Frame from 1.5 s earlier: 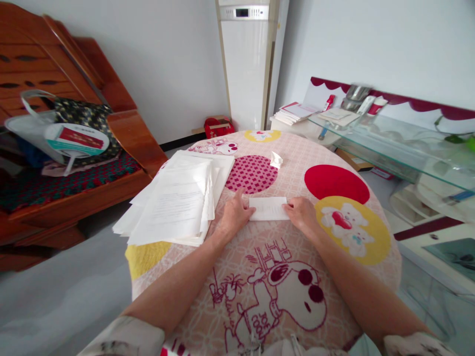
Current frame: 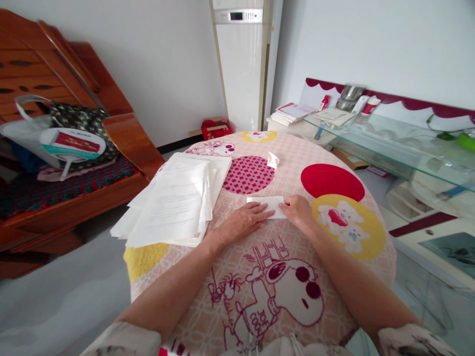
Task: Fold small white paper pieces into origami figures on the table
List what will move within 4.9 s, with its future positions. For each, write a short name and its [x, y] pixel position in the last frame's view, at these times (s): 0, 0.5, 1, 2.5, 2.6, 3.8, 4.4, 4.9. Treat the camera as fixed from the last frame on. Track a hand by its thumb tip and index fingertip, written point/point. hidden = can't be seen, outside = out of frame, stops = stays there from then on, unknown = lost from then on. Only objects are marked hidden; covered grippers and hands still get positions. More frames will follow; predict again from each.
left hand: [264, 223]/[273, 214] [265, 228]/[276, 218] [261, 229]/[273, 220] [244, 225]/[243, 229] [244, 224]/[240, 228] [258, 218]/[257, 222] [259, 213]/[260, 215] [252, 207]/[253, 211]
right hand: [283, 203]/[284, 208] [282, 203]/[278, 205] [277, 217]/[274, 220] [278, 217]/[275, 219] [278, 217]/[275, 219] [275, 210]/[276, 212] [268, 213]/[266, 220] [281, 200]/[275, 203]

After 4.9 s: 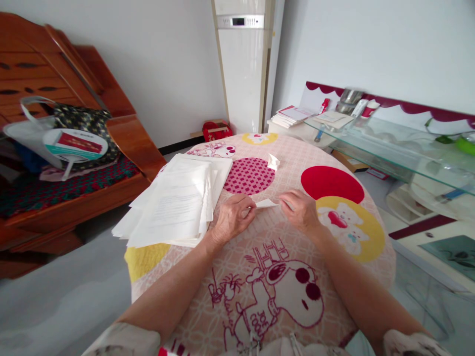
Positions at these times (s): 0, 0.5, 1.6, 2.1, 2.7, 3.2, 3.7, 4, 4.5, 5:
small white folded paper: [266, 204] [261, 208] [264, 206] [268, 220] stops
left hand: [252, 208]/[253, 212] [254, 209]/[257, 212] [253, 208]/[254, 208] [257, 230]/[258, 235] [260, 230]/[259, 234] [259, 219]/[258, 209] stops
right hand: [281, 202]/[276, 204] [265, 209]/[260, 213] [276, 204]/[272, 205] unknown

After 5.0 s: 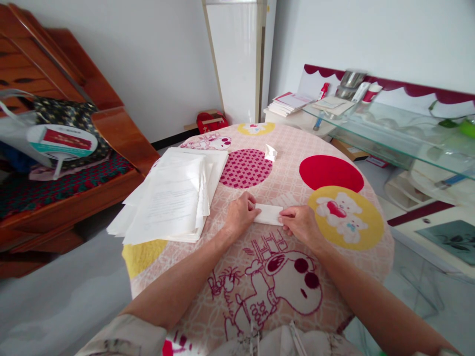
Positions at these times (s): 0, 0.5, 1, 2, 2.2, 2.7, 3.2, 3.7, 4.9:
left hand: [256, 211]/[254, 204] [256, 210]/[259, 207] [265, 215]/[270, 217] [264, 218]/[271, 218] [264, 219]/[272, 217] [264, 219]/[273, 215] [255, 221]/[271, 215] [253, 208]/[262, 200] [255, 215]/[261, 220]
right hand: [281, 219]/[276, 217] [281, 219]/[276, 217] [282, 220]/[278, 221] [272, 222]/[271, 225] [276, 223]/[275, 228] [282, 224]/[284, 228] [278, 225]/[281, 227] [290, 210]/[284, 214] [284, 219]/[275, 208]

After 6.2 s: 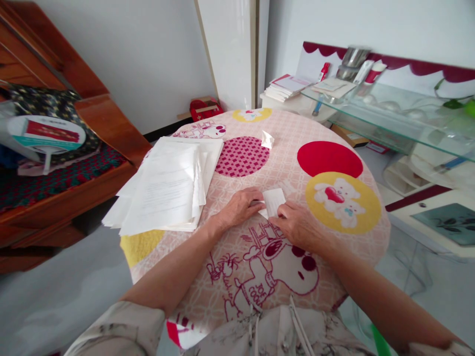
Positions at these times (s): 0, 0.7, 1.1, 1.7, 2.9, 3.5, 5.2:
left hand: [265, 204]/[263, 207] [263, 202]/[260, 205] [263, 203]/[260, 205] [261, 203]/[259, 204] [260, 201]/[258, 202] [260, 205]/[264, 193] [255, 208]/[263, 206]

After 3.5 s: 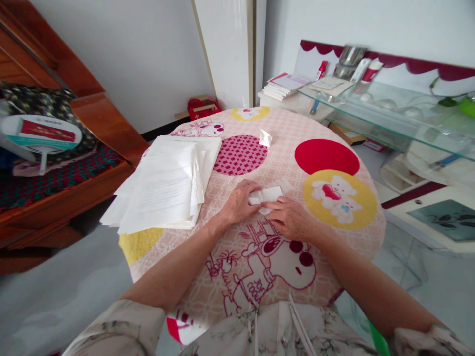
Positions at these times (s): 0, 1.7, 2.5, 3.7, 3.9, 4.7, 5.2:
left hand: [259, 203]/[262, 191] [254, 206]/[262, 203] [261, 215]/[267, 218] [259, 218]/[269, 219] [259, 217]/[270, 220] [255, 220]/[268, 222] [255, 222]/[268, 224]

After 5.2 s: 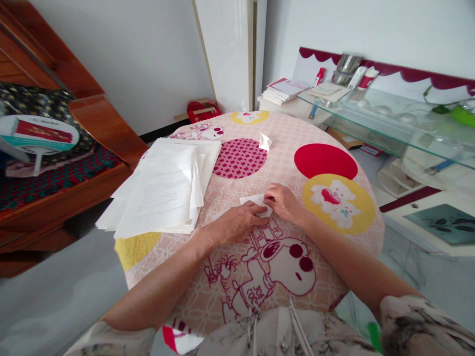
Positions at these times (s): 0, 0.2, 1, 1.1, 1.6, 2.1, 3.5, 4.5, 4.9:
right hand: [267, 199]/[268, 206] [265, 200]/[268, 207] [271, 210]/[268, 206] [273, 208]/[269, 204] [284, 191]/[281, 192] [285, 189]/[280, 188] [265, 205]/[260, 200] [266, 205]/[259, 192] [267, 203]/[264, 203]

